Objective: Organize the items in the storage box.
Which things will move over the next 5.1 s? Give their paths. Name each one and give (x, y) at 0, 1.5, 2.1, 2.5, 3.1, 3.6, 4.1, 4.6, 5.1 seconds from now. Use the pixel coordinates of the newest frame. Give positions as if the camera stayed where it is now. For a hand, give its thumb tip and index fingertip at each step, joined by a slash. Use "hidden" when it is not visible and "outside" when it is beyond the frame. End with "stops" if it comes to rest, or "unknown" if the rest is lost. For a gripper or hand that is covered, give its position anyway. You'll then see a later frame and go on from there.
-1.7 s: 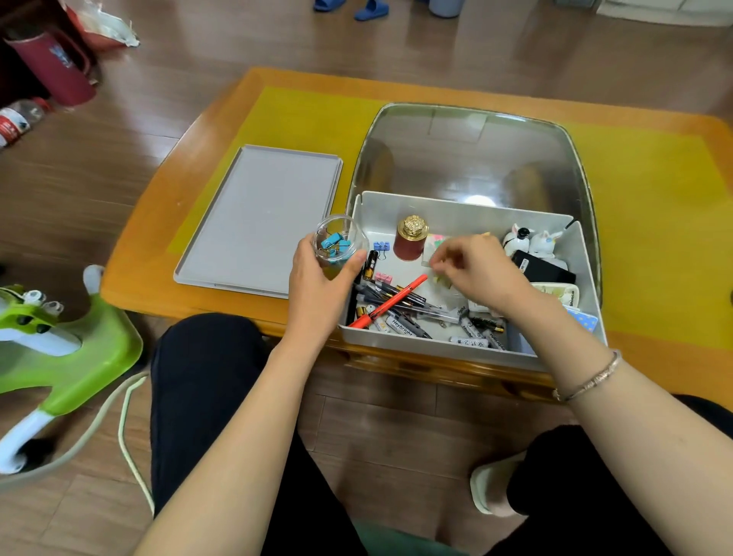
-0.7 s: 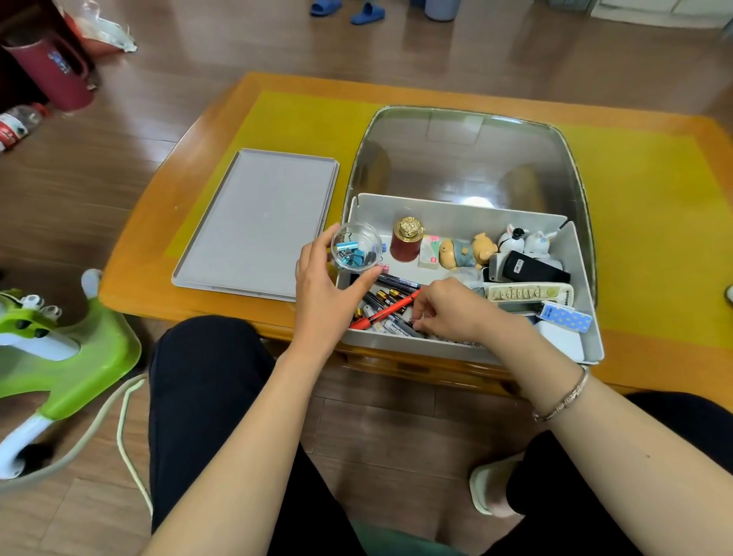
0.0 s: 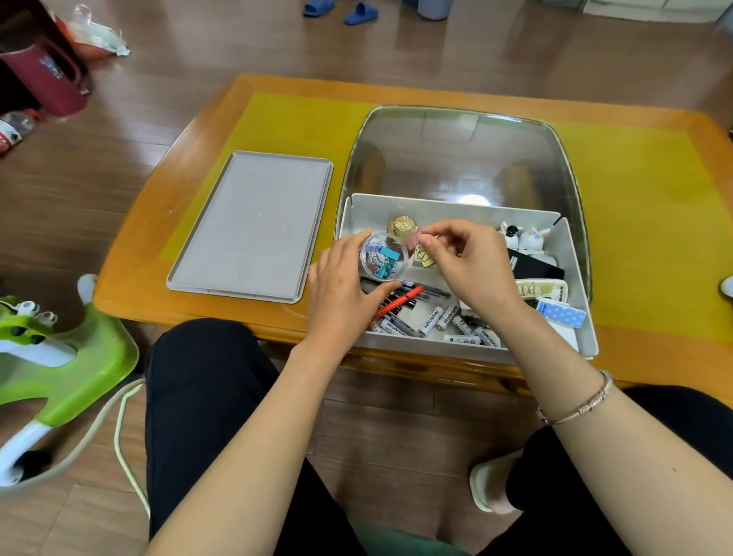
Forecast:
clear round tub of binder clips: (383, 257) (385, 260) (313, 243) (318, 248) (324, 250) (328, 252) (328, 253) (325, 254) (354, 244)
blue binder clip: (371, 249) (371, 249) (371, 249) hidden hidden hidden hidden hidden (420, 238)
pink binder clip: hidden hidden hidden hidden hidden hidden hidden (374, 288) (407, 233)
bunch of yellow and pink binder clips: (419, 249) (380, 261) (306, 241) (311, 246) (317, 247) (321, 249) (321, 249) (319, 250) (348, 244)
left hand: (401, 279)/(366, 231) (403, 281)/(375, 237) (334, 261)/(297, 222) (341, 265)/(304, 227) (346, 267)/(310, 232) (349, 268)/(314, 232) (348, 268)/(313, 234) (347, 269)/(313, 234) (367, 269)/(337, 218)
right hand: (420, 236)/(415, 235) (417, 232)/(410, 223) (394, 261)/(372, 245) (395, 272)/(383, 266) (400, 278)/(381, 260) (391, 285)/(384, 281) (386, 284)/(360, 282) (378, 295)/(365, 284) (398, 245)/(403, 238)

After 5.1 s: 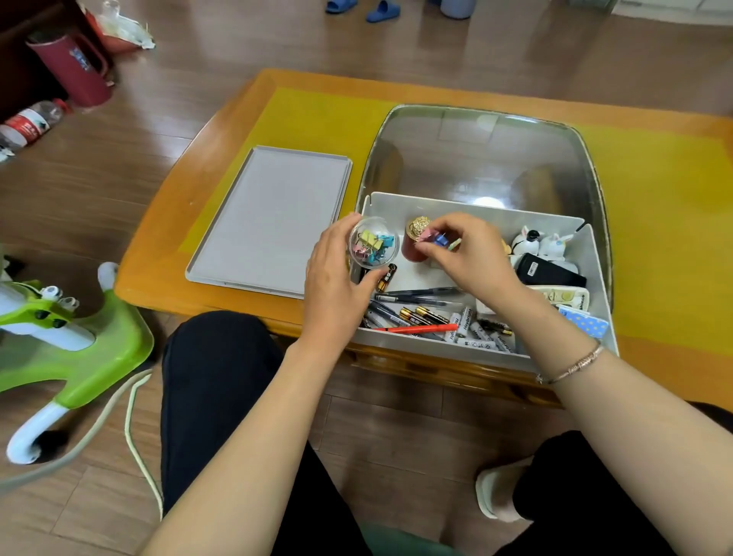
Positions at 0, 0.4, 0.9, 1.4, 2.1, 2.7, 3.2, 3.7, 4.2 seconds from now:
clear round tub of binder clips: (373, 243) (400, 254) (412, 267) (415, 267) (413, 265) (411, 270) (411, 274) (415, 276) (415, 270)
blue binder clip: (441, 240) (461, 245) (449, 252) (457, 256) (458, 248) (426, 268) (419, 273) stops
pink binder clip: (427, 234) (445, 236) (426, 250) (418, 250) (414, 256) (413, 257) hidden hidden hidden
bunch of yellow and pink binder clips: (368, 243) (394, 255) hidden hidden hidden hidden hidden hidden hidden
left hand: (385, 269)/(358, 216) (415, 279)/(386, 227) (420, 292)/(400, 257) (420, 288)/(408, 251) (418, 288)/(408, 247) (422, 288)/(411, 242) (425, 292)/(409, 250) (426, 290)/(416, 243) (424, 291)/(403, 267)
right hand: (417, 246)/(423, 239) (435, 248)/(439, 237) (428, 256)/(424, 238) (442, 254)/(423, 239) (437, 258)/(446, 238) (421, 265)/(418, 246) (419, 262)/(413, 252) (439, 272)/(416, 259) (440, 283)/(421, 278)

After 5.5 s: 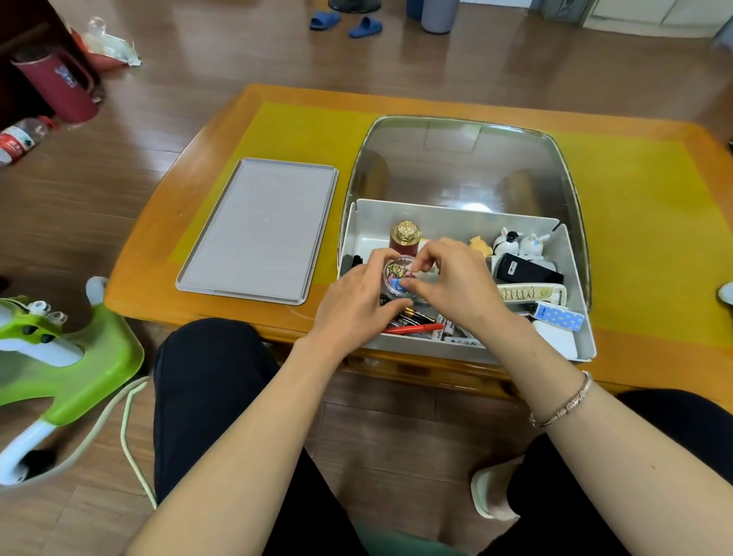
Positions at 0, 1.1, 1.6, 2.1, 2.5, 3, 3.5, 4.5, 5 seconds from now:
clear round tub of binder clips: (400, 277) (401, 256) (394, 259) (395, 261) (415, 260) (423, 266) (423, 266) (423, 268) (405, 260)
clear round plastic lid: hidden (458, 282) (440, 264) (418, 243) (420, 256) (425, 262) stops
blue binder clip: (395, 284) hidden (390, 270) (394, 267) hidden hidden hidden hidden hidden
left hand: (412, 298)/(394, 251) (405, 273)/(389, 217) (412, 280)/(393, 238) (417, 281)/(401, 233) (405, 248)/(409, 238) (413, 260)/(414, 250) (410, 250)/(416, 258) (426, 276)/(418, 261) (425, 261)/(399, 259)
right hand: (401, 276)/(410, 270) (486, 272)/(484, 265) (446, 281)/(461, 268) (407, 257)/(422, 218) (407, 279)/(417, 232) (438, 239)/(422, 249) (443, 245)/(427, 241) (444, 252)/(423, 249) (414, 285)/(423, 232)

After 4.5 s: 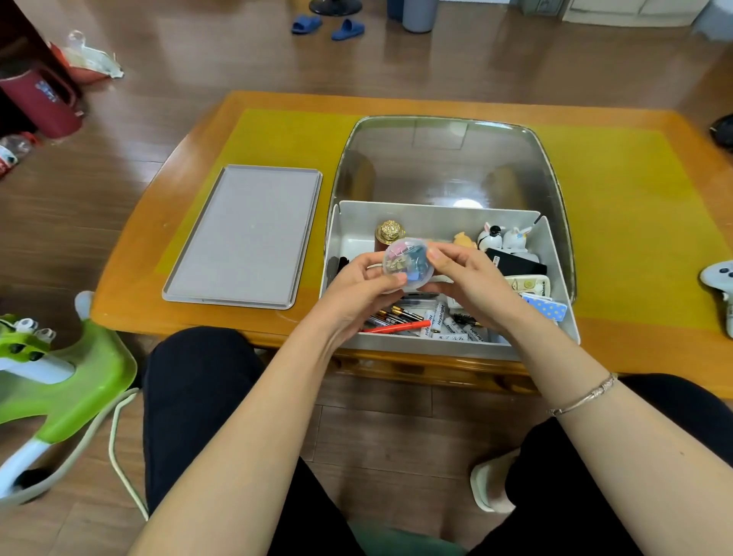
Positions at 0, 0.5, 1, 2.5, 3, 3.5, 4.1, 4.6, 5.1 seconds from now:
clear round tub of binder clips: (407, 266) (389, 259) (395, 257) (363, 223) (358, 250) (358, 242) stops
clear round plastic lid: (409, 263) (408, 258) (408, 254) (363, 219) (357, 245) (357, 238) stops
red pen: (396, 328) (396, 328) (396, 328) (396, 328) (421, 334) (426, 336) (426, 336) (426, 336) hidden
thick black marker: hidden hidden hidden (334, 272) (334, 272) hidden hidden (346, 271) (403, 291)
left hand: (410, 274)/(402, 259) (408, 260)/(383, 259) (401, 253)/(396, 227) (412, 298)/(364, 268) (401, 304)/(366, 274) (397, 292)/(362, 248) (394, 293)/(364, 247) (399, 305)/(365, 273) (393, 269)/(388, 253)
right hand: (425, 250)/(406, 248) (398, 284)/(405, 231) (405, 275)/(408, 231) (366, 211)/(375, 200) (364, 223)/(365, 215) (387, 239)/(385, 216) (390, 245)/(383, 223) (428, 246)/(418, 220) (427, 249)/(419, 237)

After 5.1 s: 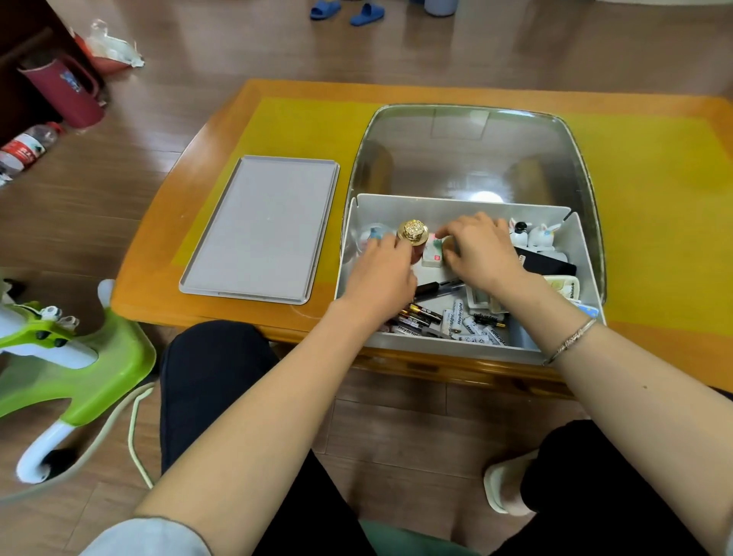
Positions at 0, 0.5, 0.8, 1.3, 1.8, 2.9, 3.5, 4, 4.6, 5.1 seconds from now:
clear round tub of binder clips: (371, 238) (381, 239) (387, 240) (385, 238) (388, 239) (386, 243) (386, 238) hidden hidden hidden
thick black marker: (421, 290) (394, 296) stops
left hand: (411, 266)/(407, 249) (393, 237)/(395, 211) (376, 232)/(371, 226) (390, 251)/(375, 225) (379, 239)/(387, 214) (375, 244)/(371, 226) (371, 242)/(373, 219) (407, 250)/(388, 218) (417, 236)/(409, 216) (414, 239)/(408, 211)
right hand: (447, 246)/(439, 232) (421, 249)/(427, 210) (414, 244)/(413, 204) (413, 254)/(419, 209) (418, 240)/(413, 205) (409, 242)/(405, 210) (413, 254)/(419, 209) (426, 260)/(443, 244) (454, 247)/(467, 243) (458, 245)/(469, 238)

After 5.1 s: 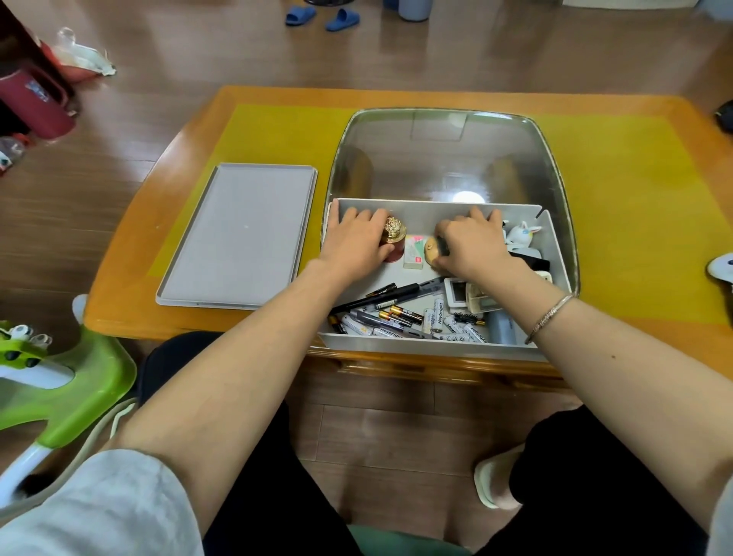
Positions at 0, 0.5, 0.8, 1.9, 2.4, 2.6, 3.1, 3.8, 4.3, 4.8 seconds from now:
slim black pen: (416, 292) (416, 292) (416, 292) hidden (514, 232) (501, 237) stops
thick black marker: (377, 299) (377, 299) (377, 299) (414, 280) (409, 251) (419, 226) (431, 234) (519, 231) (504, 237) (504, 237)
left hand: (392, 241)/(385, 214) (378, 265)/(362, 229) (372, 280)/(361, 234) (391, 279)/(394, 276) (398, 256)/(393, 255) (411, 238)/(408, 239) (416, 241)/(404, 251) (429, 251)/(434, 227) (385, 307)/(380, 289) (372, 300)/(376, 292)
right hand: (436, 245)/(446, 238) (488, 235)/(489, 231) (489, 258)/(485, 242) (421, 272)/(414, 260) (534, 237)/(528, 222) (519, 230)/(520, 213) (440, 266)/(451, 250) (550, 241)/(541, 239) (483, 255)/(475, 245) (407, 331)/(410, 330)

